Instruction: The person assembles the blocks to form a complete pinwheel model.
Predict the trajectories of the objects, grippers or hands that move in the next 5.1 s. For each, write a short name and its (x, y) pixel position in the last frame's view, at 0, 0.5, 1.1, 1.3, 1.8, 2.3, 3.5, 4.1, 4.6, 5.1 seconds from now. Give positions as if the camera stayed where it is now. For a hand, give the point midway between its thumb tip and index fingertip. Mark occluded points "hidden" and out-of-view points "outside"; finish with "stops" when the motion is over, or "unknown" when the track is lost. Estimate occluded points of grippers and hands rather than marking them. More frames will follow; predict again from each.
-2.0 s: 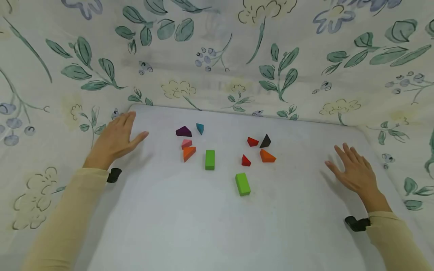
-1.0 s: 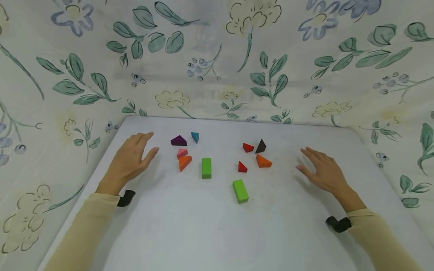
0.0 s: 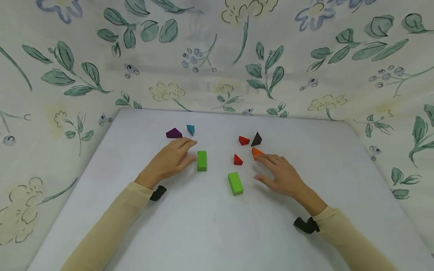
green rectangular block: (235, 183) (235, 183) (235, 184) (235, 184) (231, 190) (225, 197) stops
left hand: (192, 150) (199, 157) (197, 162) (197, 163) (197, 164) (198, 165) (197, 165) (197, 164) (204, 168) (201, 165)
right hand: (250, 168) (236, 178) (234, 185) (233, 186) (228, 192) (223, 200) (242, 169) (255, 156) stops

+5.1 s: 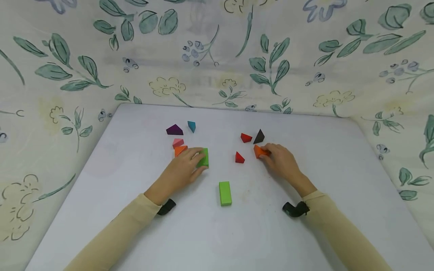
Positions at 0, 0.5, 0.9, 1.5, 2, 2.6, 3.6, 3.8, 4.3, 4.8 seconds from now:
green rectangular block: (203, 158) (212, 161) (218, 165) stops
green rectangular block: (225, 193) (225, 193) (225, 193) (226, 193) (221, 189) (218, 184) stops
left hand: (202, 163) (206, 166) (212, 170) (222, 198) (217, 197) (214, 191) (218, 185) (218, 185) (218, 185) (213, 188)

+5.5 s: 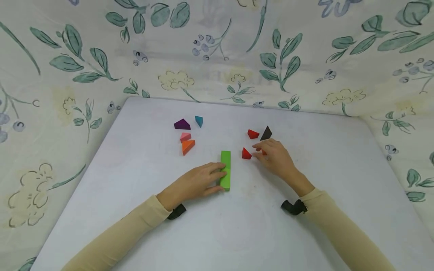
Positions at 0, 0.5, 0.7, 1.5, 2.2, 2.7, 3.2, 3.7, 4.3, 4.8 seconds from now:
small red triangular block: (246, 154) (245, 153) (244, 151) (238, 148) (224, 147) stops
right hand: (249, 151) (241, 153) (240, 151) (234, 146) (220, 148) (221, 150) (222, 150) (222, 150) (248, 143) (264, 150)

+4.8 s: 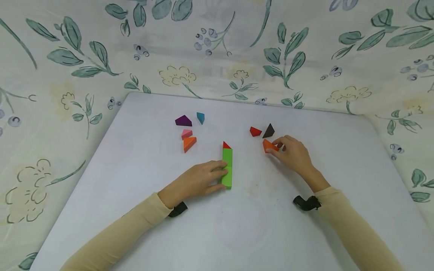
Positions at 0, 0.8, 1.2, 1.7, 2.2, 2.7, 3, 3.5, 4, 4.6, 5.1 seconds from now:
orange triangular block: (270, 147) (253, 145) (249, 144) (238, 140) (233, 141) (232, 143) (232, 143) (232, 144) (232, 144) (231, 142) (230, 141)
right hand: (267, 148) (253, 143) (249, 142) (237, 138) (233, 140) (231, 143) (230, 143) (230, 145) (231, 145) (224, 147) (224, 149)

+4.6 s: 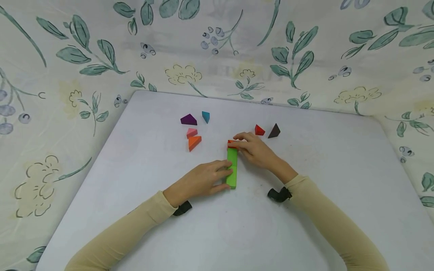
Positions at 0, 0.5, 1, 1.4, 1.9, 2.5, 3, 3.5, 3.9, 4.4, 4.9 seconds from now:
small red triangular block: (259, 130) (259, 130) (259, 130) (259, 130) (259, 130) (258, 131) (258, 131) (256, 130) (250, 131) stops
right hand: (229, 147) (230, 148) (229, 149) (229, 149) (240, 139) (252, 134) (253, 134) (252, 135) (250, 137) (251, 134) (248, 130)

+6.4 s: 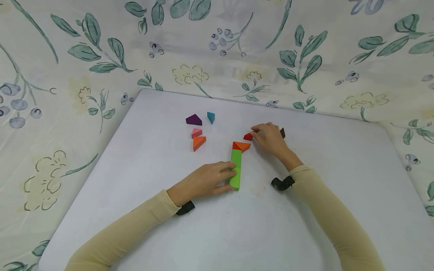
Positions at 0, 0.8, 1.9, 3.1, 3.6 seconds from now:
small red triangular block: (248, 136) (241, 139) stops
right hand: (247, 132) (239, 134) (237, 137) (236, 138) (268, 130)

